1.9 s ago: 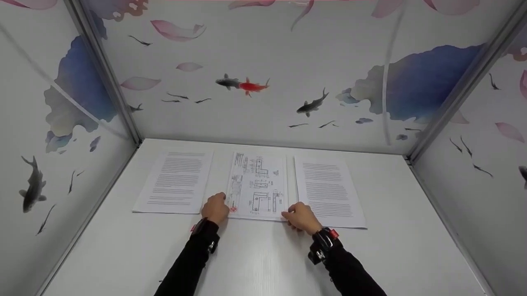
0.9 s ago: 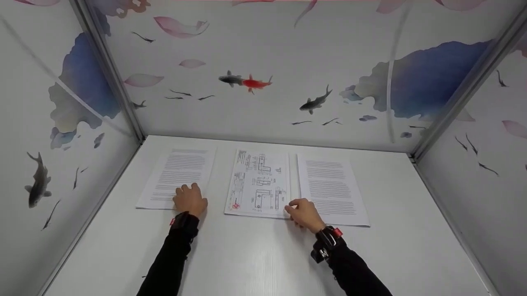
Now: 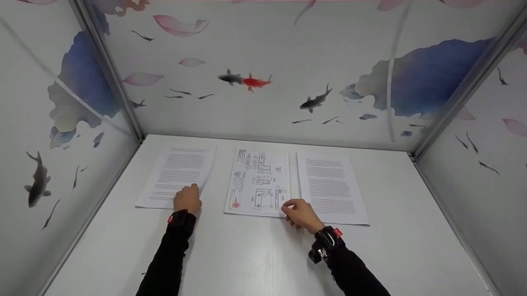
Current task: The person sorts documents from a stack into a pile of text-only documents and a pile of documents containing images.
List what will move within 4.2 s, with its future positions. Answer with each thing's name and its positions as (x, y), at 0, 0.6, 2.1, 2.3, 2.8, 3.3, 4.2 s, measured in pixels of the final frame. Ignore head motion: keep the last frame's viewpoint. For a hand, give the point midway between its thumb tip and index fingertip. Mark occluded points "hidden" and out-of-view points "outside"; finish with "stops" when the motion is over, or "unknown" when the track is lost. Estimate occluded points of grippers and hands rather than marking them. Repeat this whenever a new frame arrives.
multi-page text document: (179, 177) (182, 179) (180, 177) (181, 175) (187, 160) (206, 126) (284, 138)
left hand: (200, 196) (199, 194) (202, 182) (195, 184) (194, 173) (202, 161) (214, 167)
right hand: (286, 208) (285, 208) (282, 210) (282, 210) (282, 210) (282, 206) (314, 165)

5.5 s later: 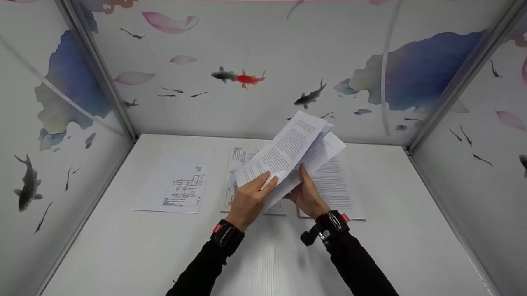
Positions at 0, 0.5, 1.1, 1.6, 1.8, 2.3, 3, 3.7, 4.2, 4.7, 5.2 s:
multi-page text document: (288, 158) (297, 162) (303, 169) (303, 183) (300, 175) (314, 174) (326, 184) stops
left hand: (276, 183) (292, 191) (273, 183) (276, 186) (276, 180) (294, 189) (306, 207) (304, 207) (303, 199) (280, 191) (234, 182)
right hand: (296, 163) (294, 168) (310, 168) (320, 180) (322, 185) (341, 184) (360, 193) (361, 196) (361, 193) (340, 190) (308, 195)

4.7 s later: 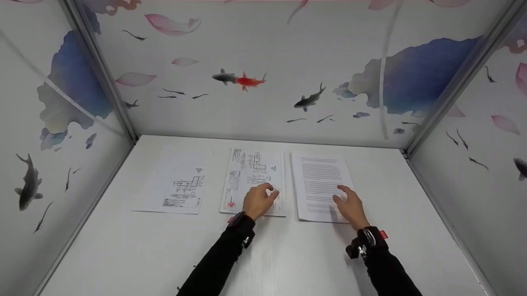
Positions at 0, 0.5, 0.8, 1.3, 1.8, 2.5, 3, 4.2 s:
sheet with small technical drawing: (174, 181) (174, 181) (174, 181) (174, 181) (177, 180) (194, 175) (239, 164) (277, 164)
left hand: (280, 192) (234, 183) (211, 189) (200, 193) (196, 190) (209, 186) (248, 179) (252, 173)
right hand: (339, 191) (307, 197) (299, 197) (294, 197) (287, 200) (269, 203) (271, 180) (299, 174)

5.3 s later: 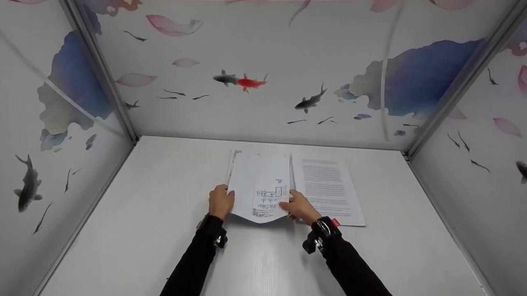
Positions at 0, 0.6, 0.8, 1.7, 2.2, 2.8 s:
left hand: (236, 192) (232, 189) (232, 190) (232, 200) (236, 210) (231, 208)
right hand: (285, 200) (285, 199) (286, 202) (286, 206) (284, 210) (286, 207)

